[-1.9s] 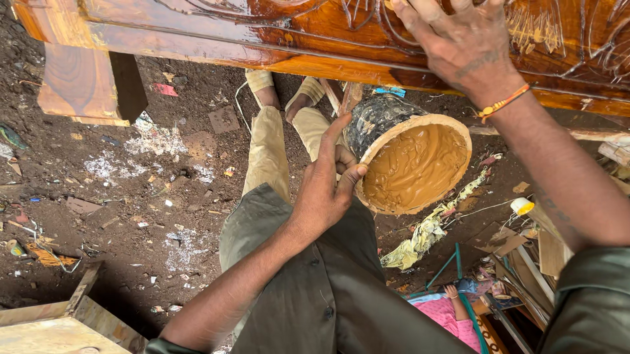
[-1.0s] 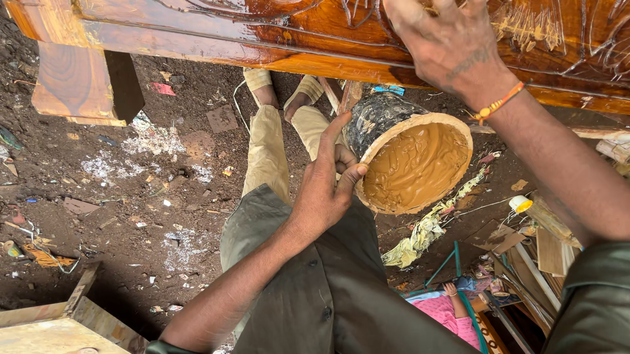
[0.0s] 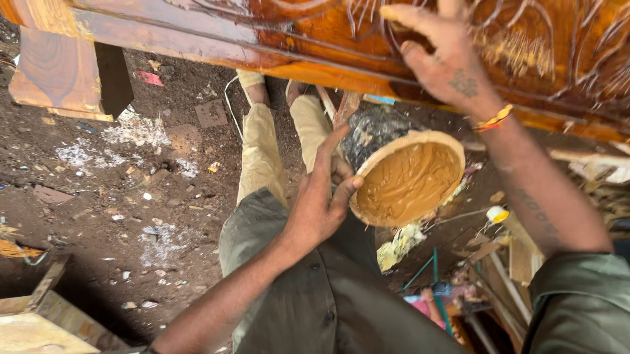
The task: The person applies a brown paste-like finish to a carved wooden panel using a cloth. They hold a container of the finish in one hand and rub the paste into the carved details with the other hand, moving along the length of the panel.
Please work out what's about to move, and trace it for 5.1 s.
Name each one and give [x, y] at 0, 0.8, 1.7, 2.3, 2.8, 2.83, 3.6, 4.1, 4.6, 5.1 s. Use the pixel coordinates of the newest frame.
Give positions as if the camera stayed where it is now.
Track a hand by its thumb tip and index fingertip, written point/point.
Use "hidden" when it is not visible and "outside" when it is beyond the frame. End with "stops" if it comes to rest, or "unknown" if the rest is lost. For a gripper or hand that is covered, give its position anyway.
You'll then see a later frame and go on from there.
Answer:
left hand: [358, 181]/[342, 126] [363, 181]/[343, 129] [367, 181]/[347, 127] [369, 180]/[347, 125] [369, 180]/[348, 125] [369, 180]/[348, 125] [370, 180]/[351, 125] stops
right hand: [410, 53]/[394, 17] [393, 54]/[383, 7] [404, 55]/[396, 22] [402, 59]/[390, 14] [390, 44]/[384, 6] [390, 44]/[384, 8] [379, 59]/[382, 7] [377, 48]/[381, 2] [380, 43]/outside [374, 54]/[374, 5]

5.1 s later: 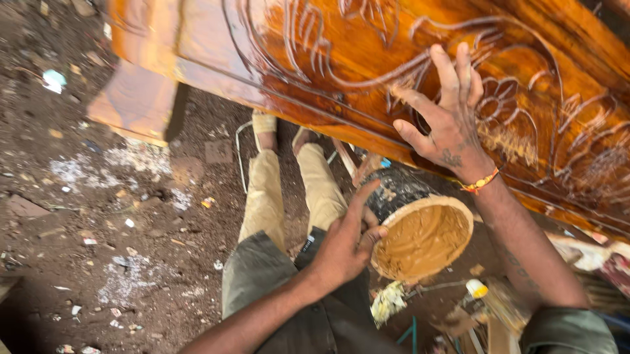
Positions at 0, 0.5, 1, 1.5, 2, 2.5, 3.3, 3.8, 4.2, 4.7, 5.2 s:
black tub of brown paste: [417, 225] [417, 224] [419, 223] [417, 224] [417, 225] [417, 225] [414, 227] [405, 222] [375, 175] [374, 166] [380, 183]
left hand: [383, 231]/[374, 180] [382, 229]/[372, 180] [382, 230]/[374, 179] [376, 229]/[367, 178] [374, 228]/[367, 177] [375, 227]/[365, 176] [372, 225]/[361, 174] [357, 208]/[352, 161] [336, 159]/[341, 124] [343, 140]/[353, 105] [350, 163]/[360, 127]
right hand: [394, 127]/[398, 90] [394, 133]/[394, 104] [433, 151]/[427, 121] [436, 306]/[399, 264] [423, 301]/[397, 273] [429, 297]/[412, 272] [400, 308]/[407, 281] [383, 309]/[386, 287] [376, 342]/[389, 324] [365, 319]/[381, 303] [364, 293]/[386, 278]

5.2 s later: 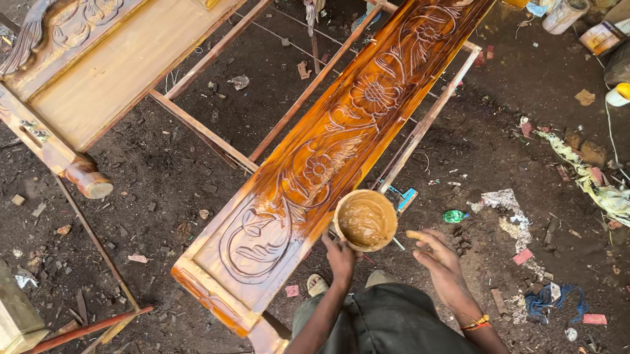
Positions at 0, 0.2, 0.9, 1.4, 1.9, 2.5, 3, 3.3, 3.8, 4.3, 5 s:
black tub of brown paste: [364, 220] [366, 221] [370, 218] [368, 215] [370, 213] [378, 212] stops
left hand: [344, 238]/[326, 227] [346, 238]/[328, 227] [349, 235]/[333, 227] [345, 235]/[327, 224] [346, 233]/[329, 221] [361, 229]/[335, 213] [358, 229]/[344, 219] [356, 227]/[346, 218] [352, 228]/[339, 218] [353, 231]/[343, 221] [356, 232]/[348, 229]
right hand: [415, 255]/[412, 236] [415, 255]/[413, 236] [412, 235]/[405, 218] [424, 220]/[417, 203] [421, 220]/[413, 202] [391, 212]/[387, 191] [441, 195]/[462, 166] [427, 181]/[440, 170] [423, 168]/[412, 167] [421, 170]/[416, 171] [422, 174]/[411, 171]

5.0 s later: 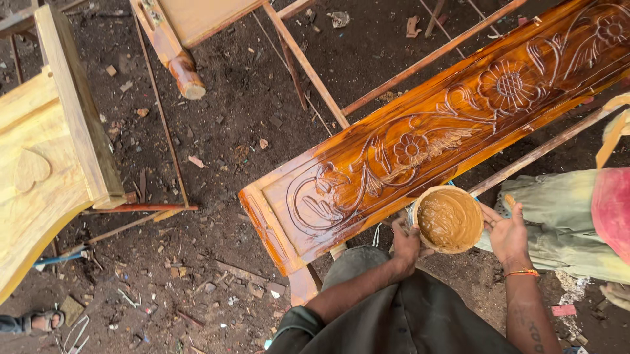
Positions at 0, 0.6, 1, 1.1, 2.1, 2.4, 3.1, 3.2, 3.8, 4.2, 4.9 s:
black tub of brown paste: [446, 219] [445, 219] [446, 221] [447, 219] [451, 219] [447, 221] [465, 218] [465, 218] [461, 221] stops
left hand: [416, 225]/[407, 218] [421, 232]/[407, 217] [423, 232]/[409, 220] [424, 232]/[411, 221] [421, 226]/[420, 217] [422, 237]/[415, 225] [443, 242]/[425, 231] [445, 241]/[426, 229] [455, 242]/[444, 231] [442, 231]/[426, 222] [447, 237]/[453, 255]
right hand: [525, 199]/[507, 188] [522, 214]/[514, 204] [520, 246]/[542, 237] [528, 245]/[553, 237] [394, 230]/[406, 204] [384, 239]/[395, 213] [368, 186]/[361, 175] [358, 185]/[352, 172] [352, 195]/[359, 177] [349, 207]/[365, 184] [365, 204]/[364, 181]

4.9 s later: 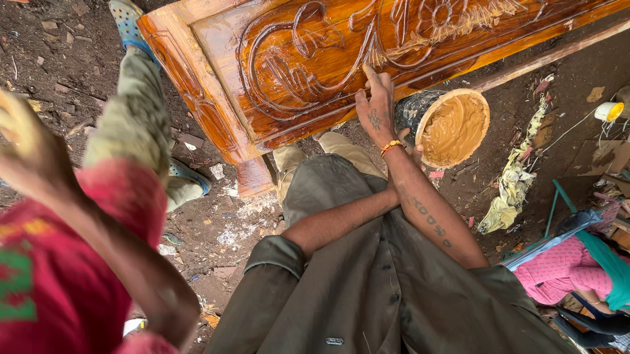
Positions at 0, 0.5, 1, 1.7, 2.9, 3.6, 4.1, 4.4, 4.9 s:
black tub of brown paste: [445, 127] [444, 127] [445, 127] [446, 127] [446, 127] [450, 122] [452, 119] [452, 122] [458, 119]
left hand: [424, 139]/[420, 157] [423, 142]/[418, 145] [424, 142]/[420, 143] [424, 139]/[415, 131] [424, 139]/[407, 120] [352, 63]/[338, 43] [427, 137]/[414, 120] [432, 154]/[418, 136] [436, 154]/[422, 137]
right hand: [353, 85]/[360, 48] [340, 92]/[338, 65] [354, 93]/[345, 61] [345, 85]/[343, 50] [336, 94]/[329, 62] [348, 67]/[347, 47] [344, 88]/[344, 63] [335, 101]/[325, 68] [341, 97]/[331, 62]

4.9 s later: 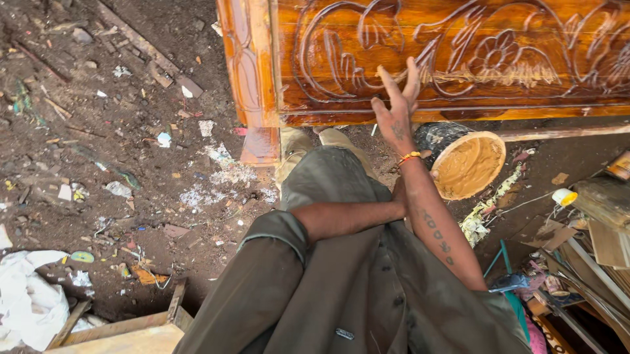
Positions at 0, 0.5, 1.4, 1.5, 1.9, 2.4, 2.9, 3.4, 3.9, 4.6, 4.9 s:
black tub of brown paste: [463, 160] [465, 161] [469, 158] [469, 157] [469, 157] [475, 154] [477, 151] [479, 150] [480, 149] [472, 158] [477, 149]
left hand: [432, 185]/[425, 165] [437, 186]/[429, 168] [452, 180]/[441, 163] [453, 180]/[442, 163] [452, 183]/[440, 166] [452, 185]/[440, 169] [454, 185]/[441, 170] [453, 182]/[441, 168] [452, 175]/[441, 164] [442, 169]/[435, 145] [437, 169]/[426, 142]
right hand: [372, 100]/[376, 63] [356, 103]/[363, 65] [346, 100]/[347, 79] [349, 95]/[345, 71] [345, 99]/[342, 74] [355, 92]/[338, 69] [357, 99]/[346, 83] [359, 92]/[346, 73] [365, 97]/[352, 79] [401, 86]/[384, 60] [383, 94]/[369, 60]

